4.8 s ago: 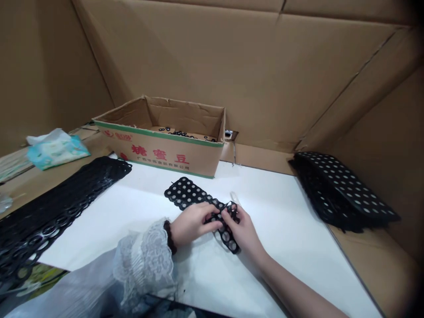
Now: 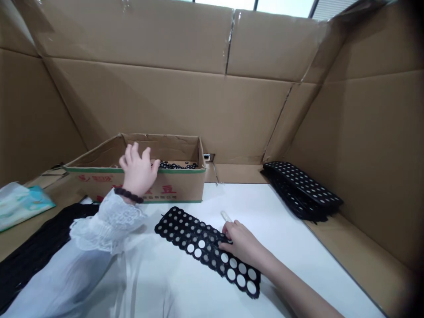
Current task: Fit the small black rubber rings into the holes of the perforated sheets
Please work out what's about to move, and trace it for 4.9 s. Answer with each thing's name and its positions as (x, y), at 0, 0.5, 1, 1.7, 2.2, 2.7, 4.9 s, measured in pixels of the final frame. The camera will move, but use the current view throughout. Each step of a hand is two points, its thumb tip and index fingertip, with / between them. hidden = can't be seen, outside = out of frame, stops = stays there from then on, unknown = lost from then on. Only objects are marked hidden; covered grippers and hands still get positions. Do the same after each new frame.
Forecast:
black perforated rubber sheet: (205, 245) (207, 242) (207, 247) (206, 253) (205, 248) (206, 244) (211, 261)
left hand: (159, 161)/(156, 150) (212, 234)/(208, 227) (179, 199)/(182, 200) (213, 242)/(206, 243) (150, 161)/(148, 151) (212, 244)/(208, 243) (166, 170)/(163, 172)
right hand: (223, 245)/(225, 238) (218, 235)/(216, 223) (216, 237)/(214, 229) (208, 247)/(207, 246) (210, 248)/(205, 256) (211, 235)/(208, 243) unknown

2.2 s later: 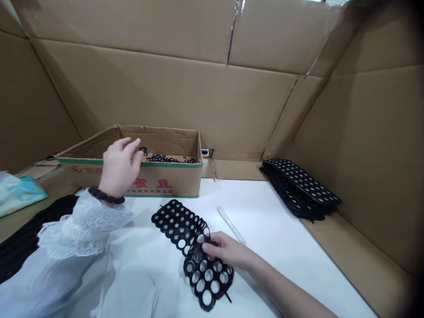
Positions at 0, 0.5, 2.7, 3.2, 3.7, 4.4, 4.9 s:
black perforated rubber sheet: (197, 244) (199, 240) (203, 257) (208, 262) (207, 265) (199, 238) (195, 247)
left hand: (142, 153)/(140, 142) (205, 240)/(201, 239) (158, 164)/(157, 165) (186, 219)/(187, 220) (178, 215)/(187, 210) (201, 243)/(197, 231) (198, 232)/(198, 227)
right hand: (202, 244)/(198, 252) (204, 231)/(201, 239) unknown

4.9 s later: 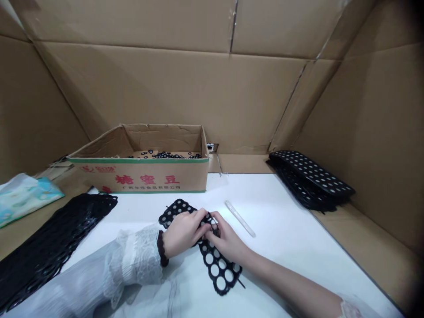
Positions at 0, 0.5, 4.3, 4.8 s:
black perforated rubber sheet: (207, 238) (204, 238) (218, 243) (218, 243)

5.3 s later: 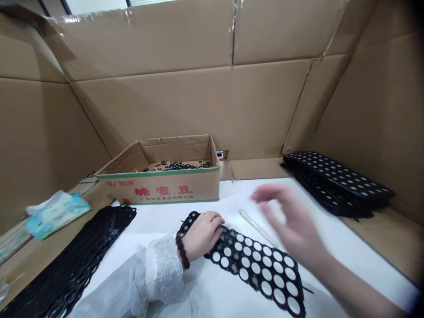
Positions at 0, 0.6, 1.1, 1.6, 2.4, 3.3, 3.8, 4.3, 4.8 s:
black perforated rubber sheet: (242, 257) (234, 255) (231, 254) (231, 254) (232, 255) (228, 255) (229, 252) (229, 244) (229, 244)
left hand: (222, 229)/(227, 225) (224, 239)/(230, 231) (217, 219)/(217, 224) (225, 232)/(230, 232) (220, 241)/(225, 233) (218, 233)/(221, 235) (222, 230)/(223, 236) (203, 213)/(206, 214) (229, 243)/(230, 242)
right hand: (249, 214)/(244, 205) (232, 237)/(235, 240) (225, 236)/(233, 244) (226, 233)/(227, 241) (227, 230)/(229, 243) (226, 248)/(230, 252) (225, 239)/(226, 248) (228, 237)/(234, 246) (230, 231)/(233, 245)

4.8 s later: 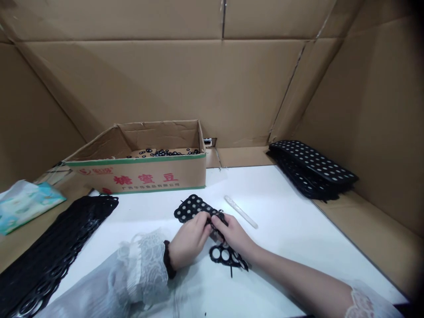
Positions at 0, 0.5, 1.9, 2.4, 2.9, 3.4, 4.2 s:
black perforated rubber sheet: (213, 228) (209, 230) (206, 239) (206, 236) (204, 232) (204, 232) (209, 224)
left hand: (212, 227)/(214, 226) (167, 176)/(169, 176) (205, 212)/(201, 214) (210, 221)/(214, 217) (157, 167)/(159, 165) (167, 162)/(167, 160) (207, 227)/(211, 225)
right hand: (214, 215)/(216, 229) (211, 232)/(212, 237) (214, 232)/(211, 230) (212, 224)/(209, 227) (217, 221)/(218, 225) (214, 229)/(216, 223) (209, 235)/(216, 219)

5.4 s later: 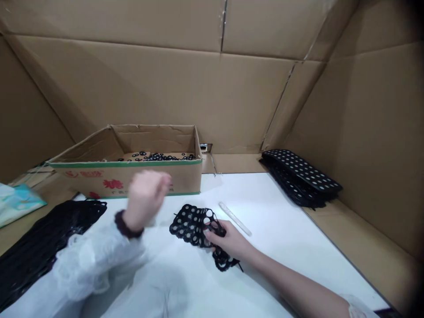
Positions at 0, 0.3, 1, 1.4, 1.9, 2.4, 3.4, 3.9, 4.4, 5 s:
black perforated rubber sheet: (204, 230) (207, 228) (207, 228) (209, 230) (212, 229) (208, 230) (210, 245) (207, 237) (210, 236) (212, 238)
left hand: (170, 185)/(169, 177) (206, 237)/(203, 223) (197, 217)/(201, 222) (201, 220)/(203, 224) (196, 216)/(200, 221) (134, 131)/(136, 133) (207, 223)/(210, 219) (169, 180)/(172, 181) (155, 141)/(152, 140) (200, 225)/(205, 217)
right hand: (207, 231)/(206, 231) (207, 229)/(205, 227) (206, 228)/(205, 231) (205, 229)/(207, 230) (206, 227)/(207, 233) (205, 233)/(203, 226) (209, 225)/(200, 226) (214, 223)/(211, 229) (211, 224)/(210, 221) (210, 224)/(206, 216)

